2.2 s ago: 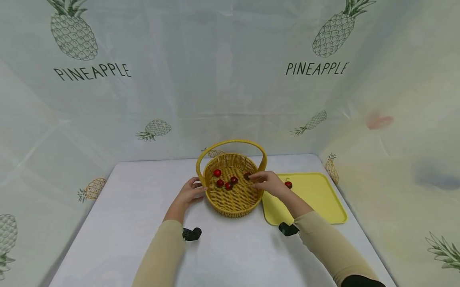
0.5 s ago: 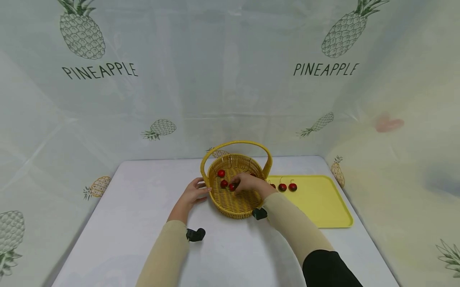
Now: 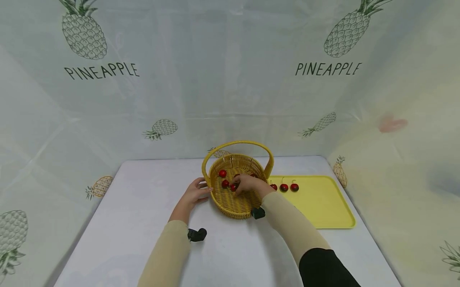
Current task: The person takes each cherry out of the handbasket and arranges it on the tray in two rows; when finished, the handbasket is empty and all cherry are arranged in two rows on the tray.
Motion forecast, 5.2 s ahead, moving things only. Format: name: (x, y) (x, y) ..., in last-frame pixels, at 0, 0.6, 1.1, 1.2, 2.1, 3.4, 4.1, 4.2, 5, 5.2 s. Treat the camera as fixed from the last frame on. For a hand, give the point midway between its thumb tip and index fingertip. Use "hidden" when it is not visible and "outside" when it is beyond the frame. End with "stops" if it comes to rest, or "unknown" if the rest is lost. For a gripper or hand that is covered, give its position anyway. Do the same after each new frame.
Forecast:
red cherry: (234, 187) (236, 188) (241, 191) (243, 191) (259, 190) (294, 193) (301, 191) (301, 190) (305, 187) (306, 187)
right hand: (233, 192) (234, 193) (241, 195) (243, 196) (259, 196) (294, 196) (301, 193) (302, 192) (310, 188) (311, 189)

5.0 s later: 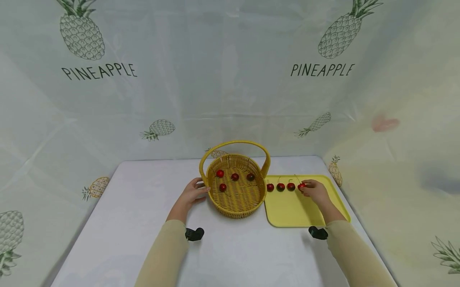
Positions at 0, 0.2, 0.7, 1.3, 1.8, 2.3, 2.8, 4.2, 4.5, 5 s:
right hand: (305, 187) (306, 188) (307, 188) (306, 188) (305, 188) (308, 186) (304, 183) (249, 186) (239, 188) (229, 188)

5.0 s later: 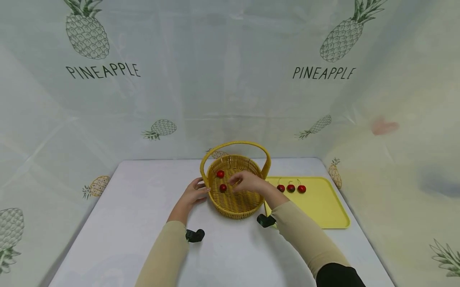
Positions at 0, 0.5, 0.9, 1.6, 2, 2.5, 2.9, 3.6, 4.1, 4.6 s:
red cherry: (223, 188) (223, 188) (222, 188) (222, 188) (223, 188) (226, 187) (231, 188) (240, 190) (254, 190) (267, 189)
right hand: (230, 189) (225, 189) (222, 192) (221, 194) (222, 194) (226, 191) (232, 192) (243, 194) (253, 192) (265, 193)

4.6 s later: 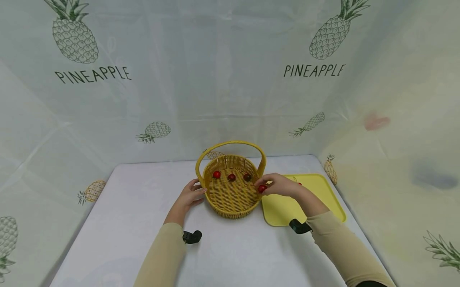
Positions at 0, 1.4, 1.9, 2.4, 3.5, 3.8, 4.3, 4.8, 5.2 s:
red cherry: (262, 188) (279, 198) (275, 202) (271, 204) stops
right hand: (260, 192) (278, 203) (277, 205) (274, 205) stops

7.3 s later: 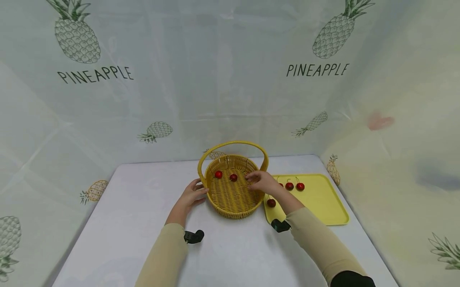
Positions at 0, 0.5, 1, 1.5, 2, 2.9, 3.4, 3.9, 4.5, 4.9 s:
dark red cherry: (234, 177) (234, 177) (234, 177) (232, 177) (232, 178) (233, 180) (236, 182) (240, 186) (250, 187) (260, 189)
right hand: (247, 185) (238, 180) (235, 179) (232, 180) (230, 182) (232, 183) (236, 185) (241, 189) (250, 191) (259, 194)

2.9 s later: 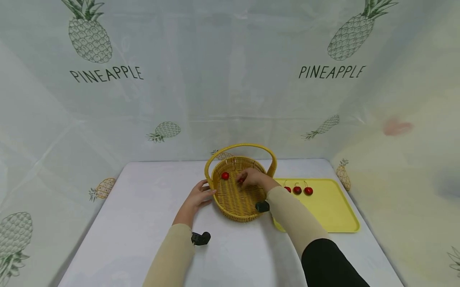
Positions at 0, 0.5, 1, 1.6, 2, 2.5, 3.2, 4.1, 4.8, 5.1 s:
dark red cherry: (240, 182) (243, 185) (248, 188) (258, 190) (268, 192) (278, 194) (290, 200) (292, 204) stops
right hand: (240, 185) (243, 188) (248, 192) (258, 194) (267, 197) (279, 198) (291, 204) (294, 207) stops

